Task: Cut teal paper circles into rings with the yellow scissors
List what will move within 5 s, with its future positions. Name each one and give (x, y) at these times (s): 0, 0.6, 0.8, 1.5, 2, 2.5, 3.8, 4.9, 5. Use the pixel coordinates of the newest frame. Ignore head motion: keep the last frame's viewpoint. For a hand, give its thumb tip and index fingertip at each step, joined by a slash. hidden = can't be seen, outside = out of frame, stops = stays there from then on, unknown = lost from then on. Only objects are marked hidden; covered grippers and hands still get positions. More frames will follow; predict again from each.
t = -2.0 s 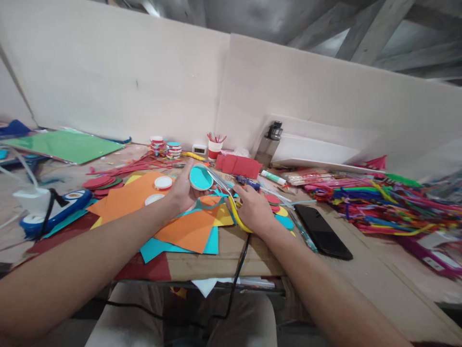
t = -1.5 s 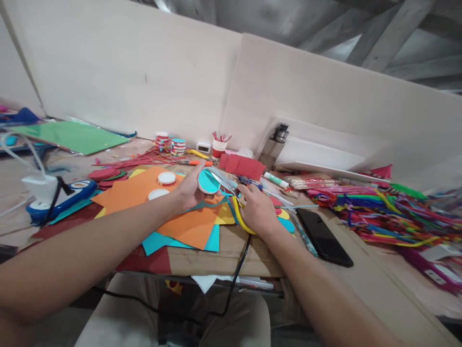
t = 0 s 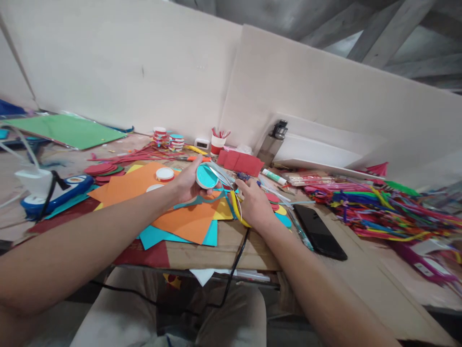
thin white trimmed strip: hidden hidden hidden (236, 212) (225, 213) (225, 214) (221, 223) (220, 227) (220, 227)
left hand: (202, 154)/(218, 173) (194, 145)/(215, 167) (196, 148)/(214, 164) (198, 148)/(215, 168) (202, 152)/(216, 171) (199, 146)/(215, 168) (204, 152)/(214, 178) stops
right hand: (232, 194)/(234, 184) (241, 195)/(236, 187) (237, 194)/(236, 185) (239, 194)/(236, 186) (234, 193)/(235, 184) (242, 195)/(237, 186) (237, 195)/(235, 185) (240, 197)/(234, 186) (241, 198)/(234, 186)

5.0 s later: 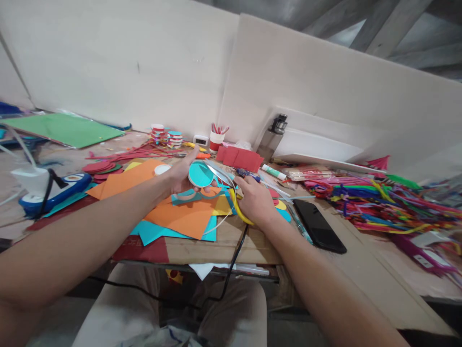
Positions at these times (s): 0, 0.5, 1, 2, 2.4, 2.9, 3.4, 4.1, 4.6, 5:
yellow-handled scissors: (232, 186) (233, 186) (232, 186) (243, 178) (249, 174) (247, 176) (247, 170) (251, 175) stops
teal disc with white rim: (201, 174) (201, 170) (202, 172) (205, 165) (198, 168) (200, 163) (189, 156) (182, 148) (163, 138) (195, 164)
thin white trimmed strip: (219, 223) (219, 222) (220, 223) (234, 207) stops
left hand: (198, 146)/(216, 174) (199, 147)/(214, 169) (202, 148)/(214, 173) (201, 154)/(218, 154) (199, 150)/(211, 158) (198, 150)/(212, 147) (183, 140)/(203, 146) (174, 133)/(196, 137) (147, 121)/(171, 123) (201, 148)/(212, 158)
right hand: (240, 193)/(233, 182) (243, 192)/(235, 180) (236, 192)/(233, 181) (246, 186)/(242, 179) (253, 182)/(249, 173) (250, 184)/(248, 174) (253, 193)/(246, 176) (250, 191)/(251, 177) (247, 184)/(248, 173) (250, 187)/(249, 174)

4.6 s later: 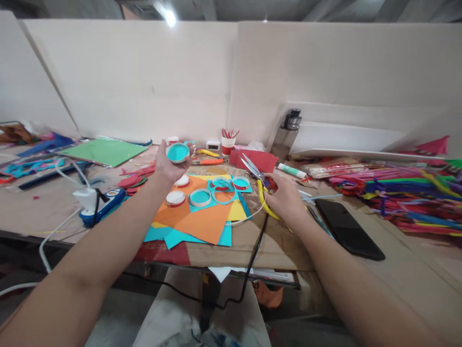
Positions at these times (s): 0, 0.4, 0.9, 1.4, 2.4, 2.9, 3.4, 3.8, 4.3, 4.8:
yellow-handled scissors: (260, 178) (259, 180) (260, 177) (259, 183) (248, 196) (253, 192) stops
teal disc with white rim: (178, 152) (207, 174) (225, 215) (209, 173) (203, 166) (206, 170) (219, 187) (224, 196) (228, 198) (230, 200)
teal paper scrap ring: (224, 195) (224, 195) (224, 195) (224, 195) (224, 195) (230, 201) (244, 263) (226, 304) hidden hidden
thin white trimmed strip: (244, 220) (244, 220) (264, 262) (243, 264) hidden hidden hidden hidden hidden hidden
left hand: (163, 139)/(183, 138) (212, 158)/(223, 165) (239, 213)/(248, 225) (211, 151)/(226, 165) (201, 149)/(212, 156) (205, 153)/(215, 160) (225, 169)/(230, 181) (237, 180)/(234, 193) (237, 182)/(235, 196) (235, 183)/(228, 193)
right hand: (260, 188)/(261, 176) (264, 191)/(262, 177) (264, 189)/(262, 172) (260, 192)/(259, 181) (251, 197)/(249, 187) (234, 209)/(229, 212) (262, 284)/(250, 280) (253, 288)/(241, 287) (236, 199)/(240, 204) (239, 198)/(244, 208)

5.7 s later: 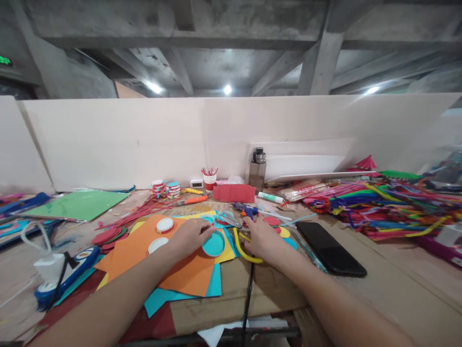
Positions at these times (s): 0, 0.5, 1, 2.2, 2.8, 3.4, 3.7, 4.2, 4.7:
yellow-handled scissors: (236, 228) (249, 206) hidden (242, 214) (237, 222) (236, 220) (235, 220) (234, 225) (231, 222)
teal paper piece with red ring: (207, 221) (207, 221) (207, 221) (196, 202) (204, 204) (212, 206) (211, 207) (209, 211) (207, 211)
teal paper piece with red ring: (223, 220) (223, 220) (223, 220) (214, 190) (221, 186) (229, 190) (228, 190) (226, 194) (223, 193)
left hand: (216, 227)/(211, 237) (210, 222)/(208, 228) (207, 222)/(207, 215) (190, 199)/(189, 200) (202, 198)/(197, 198) (208, 202)/(205, 201) (208, 202)/(205, 200) (214, 207)/(212, 207) (211, 206)/(210, 203)
right hand: (246, 240)/(244, 221) (245, 222)/(239, 205) unknown

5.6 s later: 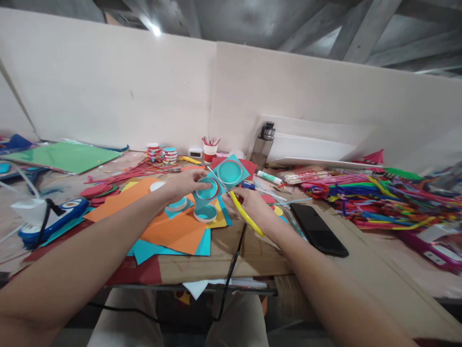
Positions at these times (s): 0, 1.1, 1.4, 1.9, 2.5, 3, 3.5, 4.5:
yellow-handled scissors: (230, 192) (247, 186) (238, 190) (237, 191) (236, 192) stops
teal paper piece with red ring: (206, 188) (203, 173) (206, 172) (211, 177) (211, 176) stops
teal paper piece with red ring: (230, 172) (227, 197) stops
left hand: (216, 187)/(213, 184) (203, 169)/(203, 166) (207, 168)/(205, 165) (214, 172)/(210, 169) (214, 173)/(209, 169) (214, 173)/(210, 170) (214, 173)/(210, 170) (216, 174)/(212, 175)
right hand: (223, 198)/(229, 206) (238, 191)/(234, 182) (229, 195)/(234, 202) (226, 198)/(232, 204) (225, 199)/(233, 204) (224, 200)/(232, 205) stops

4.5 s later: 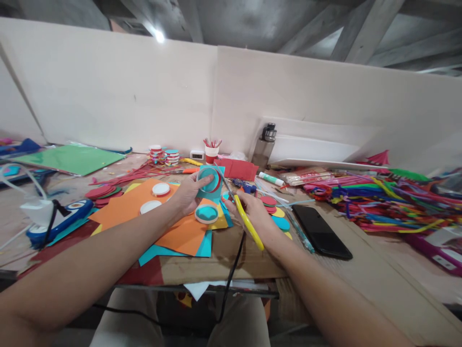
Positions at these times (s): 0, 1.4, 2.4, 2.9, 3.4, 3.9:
right hand: (224, 201)/(235, 210) (226, 205)/(225, 200) (228, 205)/(226, 203) (229, 205)/(228, 207) (225, 202)/(229, 206) (224, 203)/(231, 209)

